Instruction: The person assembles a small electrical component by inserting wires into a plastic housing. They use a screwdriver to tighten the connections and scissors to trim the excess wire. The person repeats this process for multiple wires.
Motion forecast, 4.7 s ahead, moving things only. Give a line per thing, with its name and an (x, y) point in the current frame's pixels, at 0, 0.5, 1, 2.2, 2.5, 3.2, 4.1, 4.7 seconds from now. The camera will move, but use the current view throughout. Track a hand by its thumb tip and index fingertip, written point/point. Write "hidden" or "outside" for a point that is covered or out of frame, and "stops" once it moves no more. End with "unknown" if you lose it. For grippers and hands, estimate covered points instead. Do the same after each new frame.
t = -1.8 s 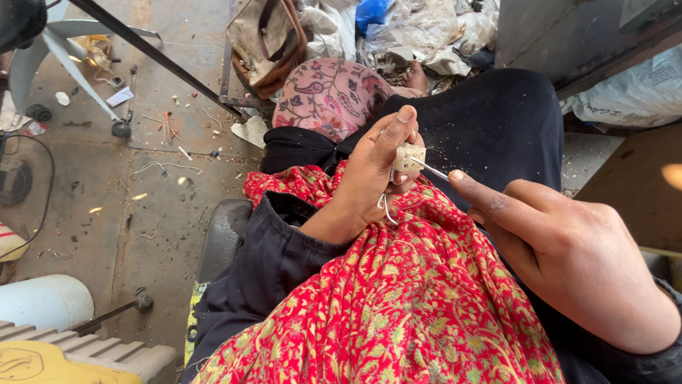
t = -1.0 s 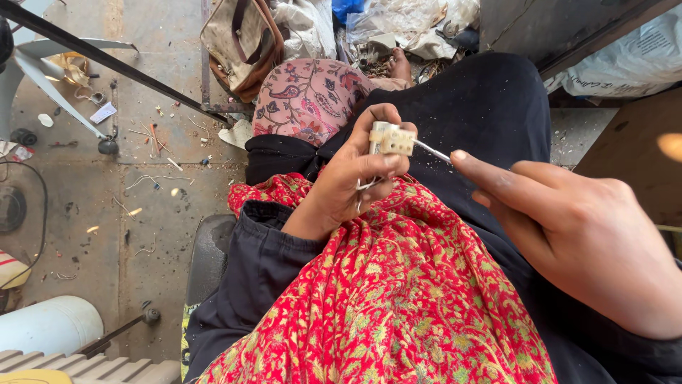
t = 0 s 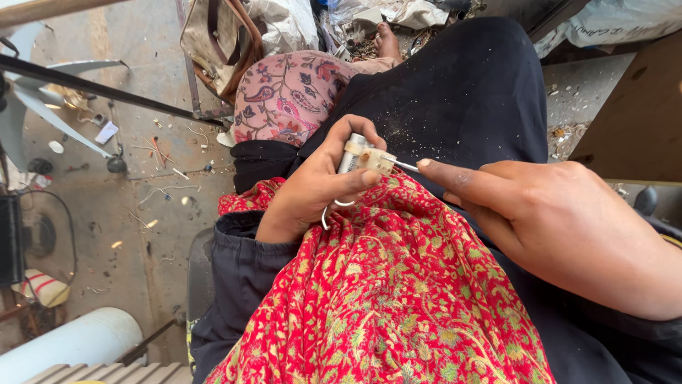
cream plastic connector with capacitor and wires: (368, 160) (365, 171) (361, 172) (316, 151) (343, 165) (337, 150) (335, 154) (302, 168)
small green-handled screwdriver: (412, 167) (413, 179) (412, 179) (360, 172) (387, 191) (385, 169) (369, 176) (340, 194)
left hand: (377, 177)/(374, 139) (370, 189)/(372, 149) (374, 191)/(368, 151) (301, 166)/(301, 138) (330, 176)/(332, 147) (334, 156)/(323, 132) (314, 161)/(319, 139) (303, 201)/(281, 146)
right hand: (464, 213)/(428, 161) (467, 222)/(421, 172) (449, 210)/(415, 175) (420, 229)/(369, 172) (456, 254)/(396, 190) (438, 226)/(388, 167) (430, 229)/(375, 171) (398, 234)/(354, 185)

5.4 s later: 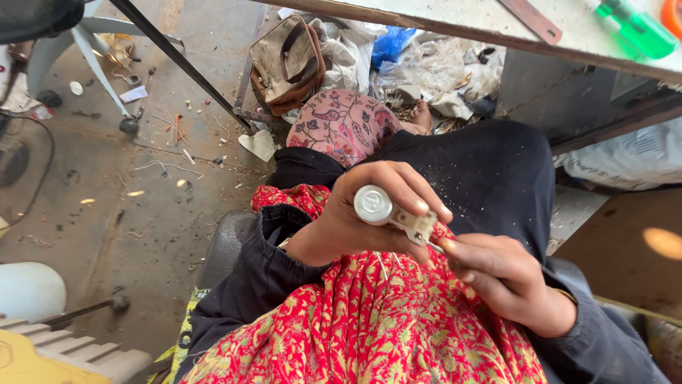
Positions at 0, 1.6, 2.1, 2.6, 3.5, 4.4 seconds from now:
cream plastic connector with capacitor and wires: (399, 217) (374, 143) (347, 135) (349, 144) (413, 148) (413, 214)
small green-handled screwdriver: (438, 249) (564, 8) stops
orange-handled scissors: (673, 16) outside hidden hidden (495, 201) (476, 247)
left hand: (416, 261)/(416, 211) (344, 141)/(367, 129) (310, 124)/(340, 116) (308, 126)/(341, 126) (412, 183)/(408, 128) (431, 219)/(411, 195)
right hand: (462, 274)/(448, 245) outside unknown

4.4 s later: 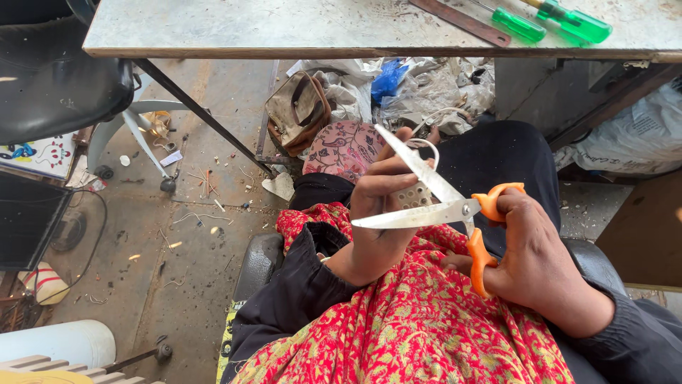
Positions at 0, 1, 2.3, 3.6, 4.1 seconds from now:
cream plastic connector with capacitor and wires: (413, 195) (406, 189) (430, 216) (425, 205) (410, 178)
orange-handled scissors: (467, 209) (466, 211) (464, 245) (475, 239) (498, 258)
left hand: (430, 199)/(408, 178) (438, 203)/(403, 173) (472, 231)/(455, 174) (467, 221)/(417, 127) (444, 209)/(422, 135)
right hand: (450, 256)/(495, 212) (450, 261)/(498, 220) (453, 283)/(494, 262) (463, 278)/(506, 262) (489, 295)/(534, 293)

